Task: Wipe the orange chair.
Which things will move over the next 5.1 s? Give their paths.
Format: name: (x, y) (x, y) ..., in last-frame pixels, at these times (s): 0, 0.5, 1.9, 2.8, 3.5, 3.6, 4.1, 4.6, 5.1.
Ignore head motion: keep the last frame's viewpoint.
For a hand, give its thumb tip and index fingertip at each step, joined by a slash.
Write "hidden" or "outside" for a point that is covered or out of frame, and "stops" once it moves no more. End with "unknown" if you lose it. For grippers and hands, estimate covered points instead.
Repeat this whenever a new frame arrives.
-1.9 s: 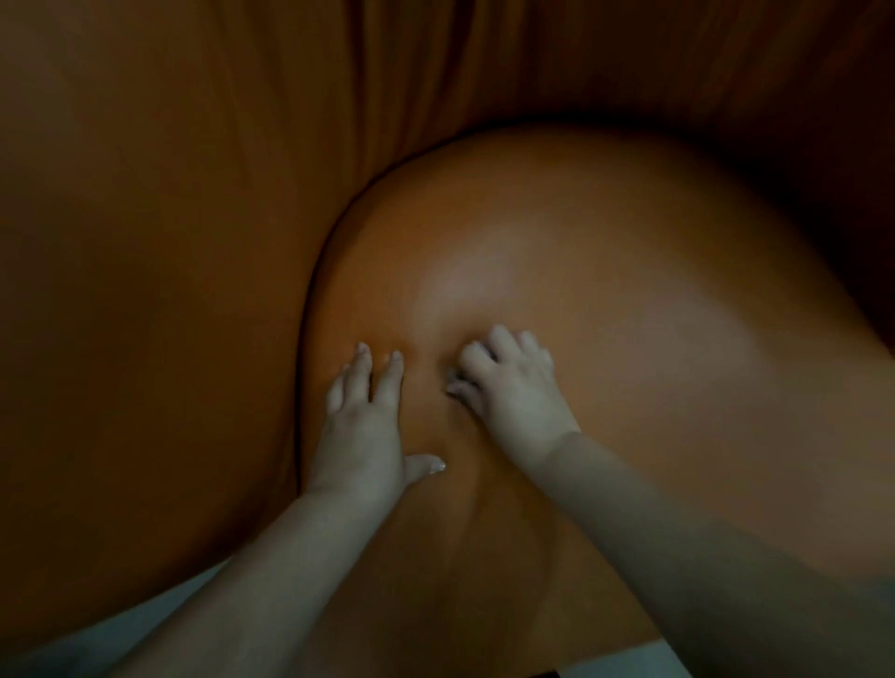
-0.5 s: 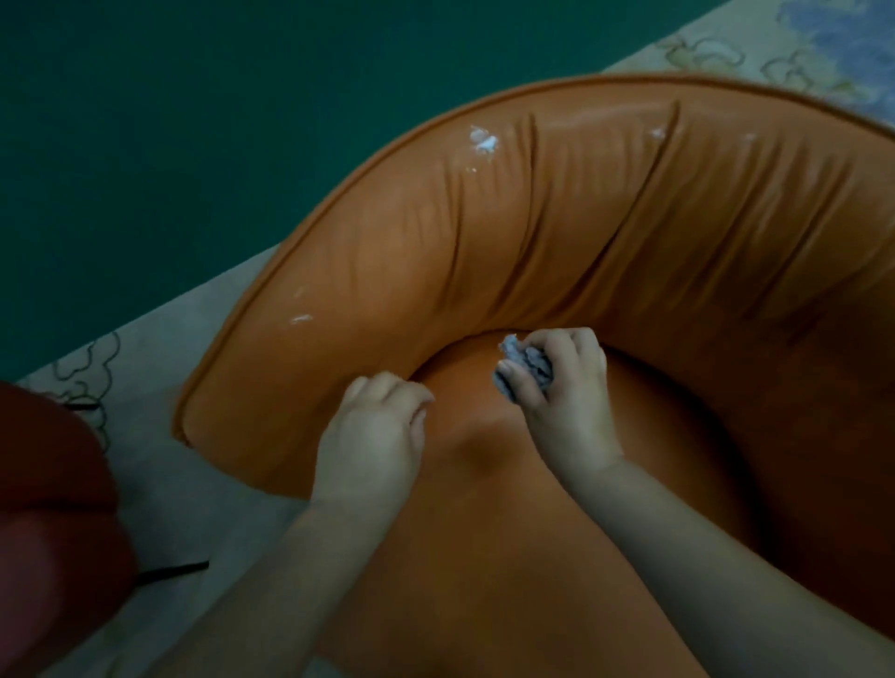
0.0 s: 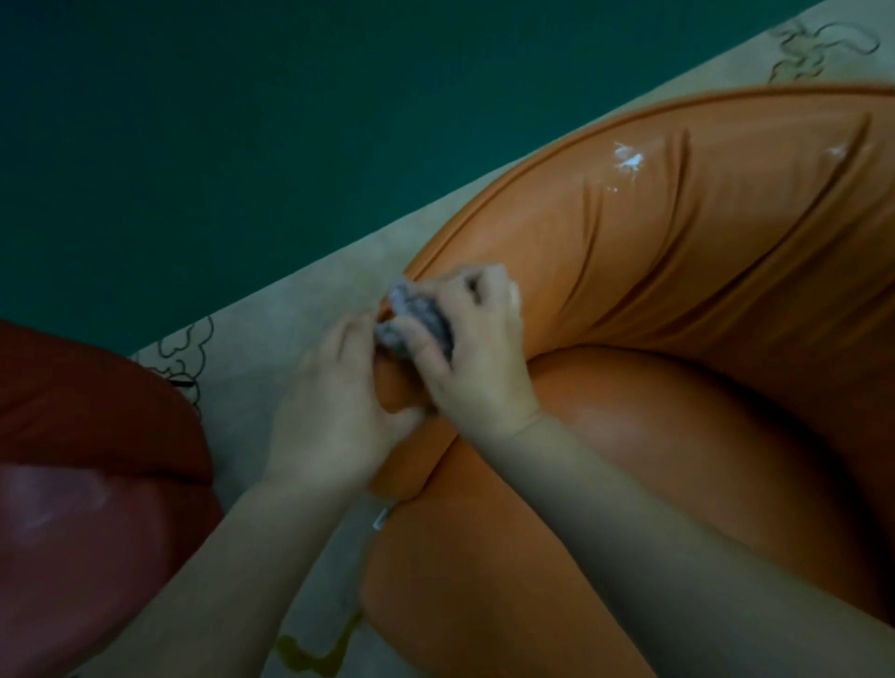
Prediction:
small grey cleaning cloth: (540, 365) (426, 329) (594, 177) (635, 148) (608, 158) (612, 162) (702, 199) (693, 215) (803, 127)

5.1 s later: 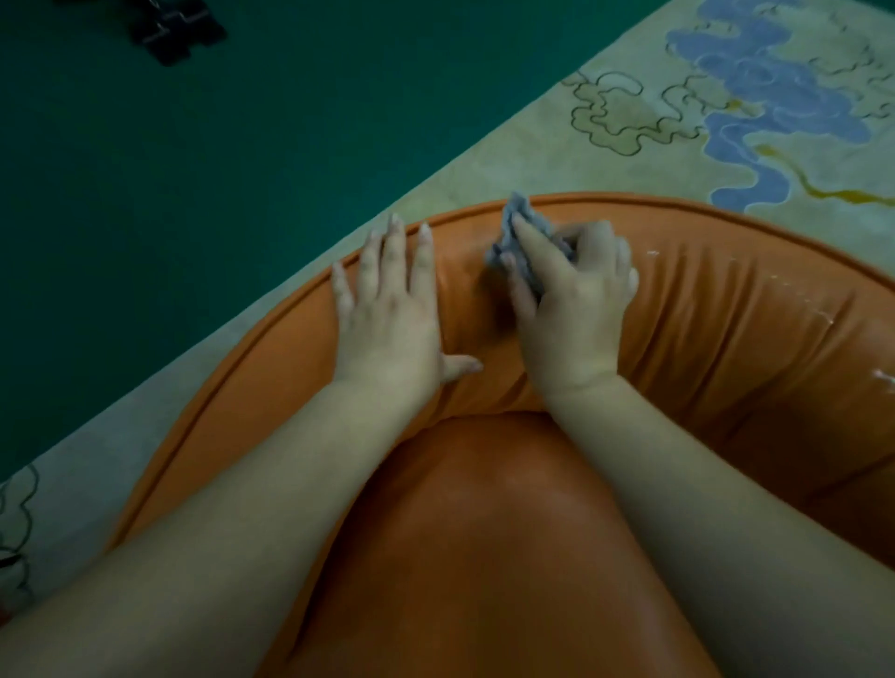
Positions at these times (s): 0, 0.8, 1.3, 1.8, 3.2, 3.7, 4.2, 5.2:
small grey cleaning cloth: (523, 243) (551, 311) (527, 338) (437, 305) hidden hidden (649, 234) (873, 369)
left hand: (479, 358)/(417, 217) (488, 359)/(447, 211) (431, 379)/(421, 221) (404, 388)/(395, 239) unknown
right hand: (517, 257)/(526, 226) (546, 311)/(553, 289) (517, 333)/(522, 302) (437, 316)/(450, 292) unknown

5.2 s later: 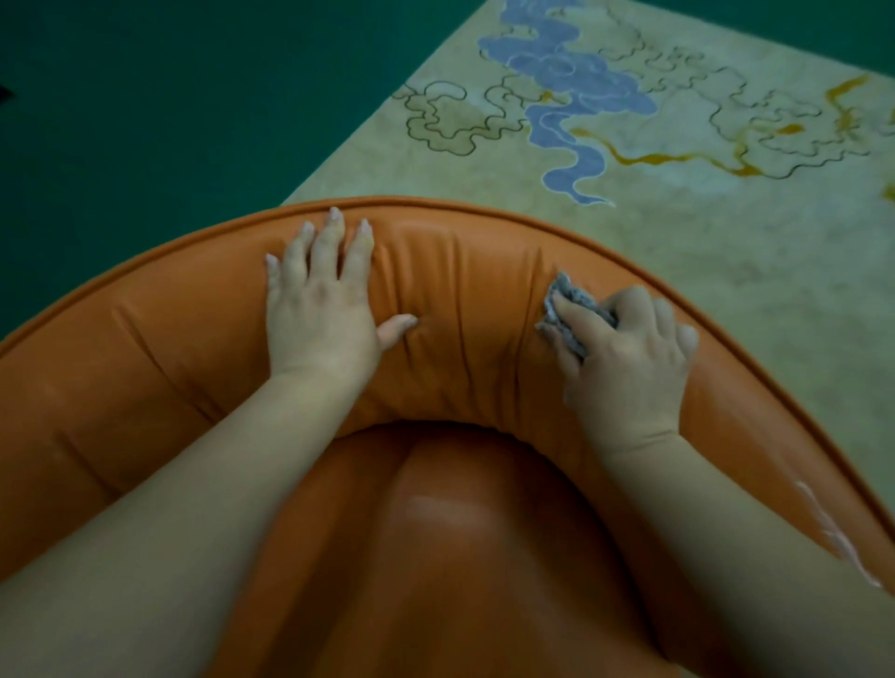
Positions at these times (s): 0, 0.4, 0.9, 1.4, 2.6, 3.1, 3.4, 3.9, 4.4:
small grey cleaning cloth: (572, 313) (512, 264) (581, 305) (585, 324) (555, 296) (699, 387) (690, 356) (798, 482) (837, 603)
left hand: (413, 309)/(355, 214) (411, 309)/(357, 216) (407, 313)/(353, 218) (492, 344)/(465, 225) (483, 348)/(461, 230) (582, 388)/(590, 288) (609, 429)/(621, 323) (638, 455)/(648, 359) (641, 469)/(662, 368)
right hand: (555, 321)/(568, 304) (487, 281)/(511, 256) (557, 306)/(580, 302) (574, 333)/(597, 337) (542, 307)/(556, 295) (682, 404)/(692, 380) (670, 375)/(682, 357) (779, 483)/(771, 459) (806, 605)/(819, 572)

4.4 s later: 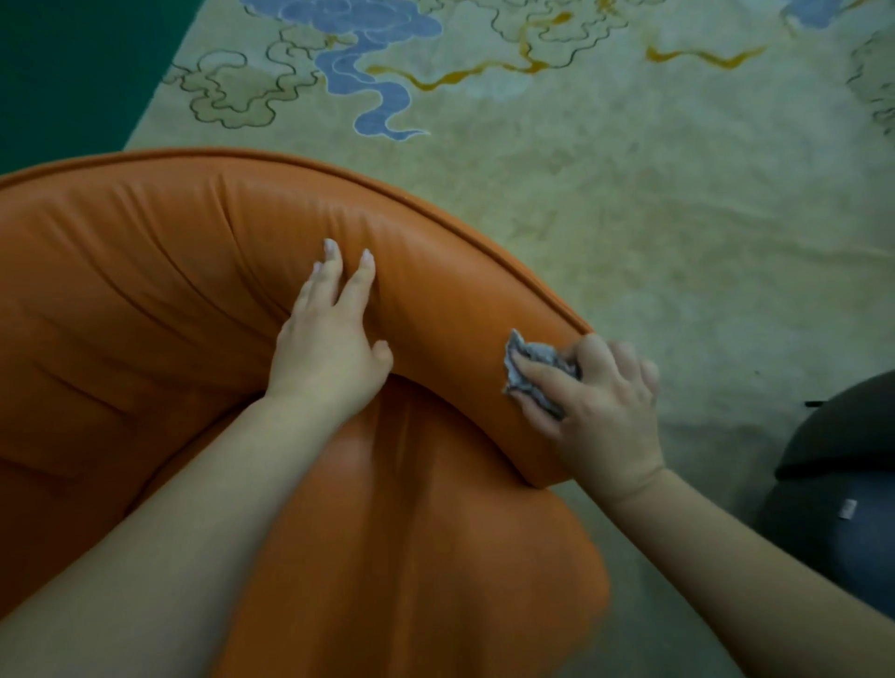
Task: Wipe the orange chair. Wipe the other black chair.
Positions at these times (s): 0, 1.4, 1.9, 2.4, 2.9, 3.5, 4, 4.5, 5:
small grey cleaning cloth: (537, 372) (516, 334) (477, 299) (452, 434) (452, 489) outside outside outside outside
left hand: (385, 336)/(363, 244) (389, 343)/(365, 245) (378, 353)/(366, 247) (349, 403)/(346, 321) (315, 546)/(324, 486) outside outside outside outside
right hand: (518, 383)/(524, 356) (500, 340)/(514, 308) (464, 316)/(478, 278) (446, 442)/(443, 417) (438, 508)/(443, 481) outside outside outside outside

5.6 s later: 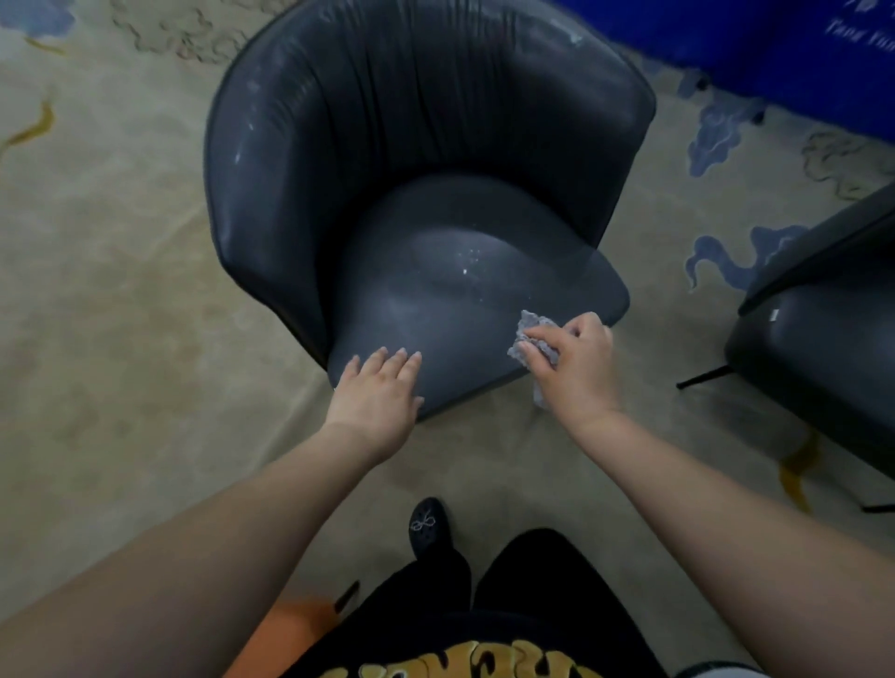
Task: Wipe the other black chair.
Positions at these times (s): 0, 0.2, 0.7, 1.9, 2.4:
small grey cleaning cloth: (536, 343) (526, 306) (528, 213) (474, 241) (459, 249)
left hand: (420, 389)/(416, 342) (406, 348)/(400, 307) (427, 278)/(408, 250) (441, 275)/(423, 262) (441, 278)/(422, 258)
right hand: (523, 345)/(528, 334) (514, 309)/(518, 298) (519, 214)/(518, 210) (463, 243)/(463, 227) (449, 253)/(444, 244)

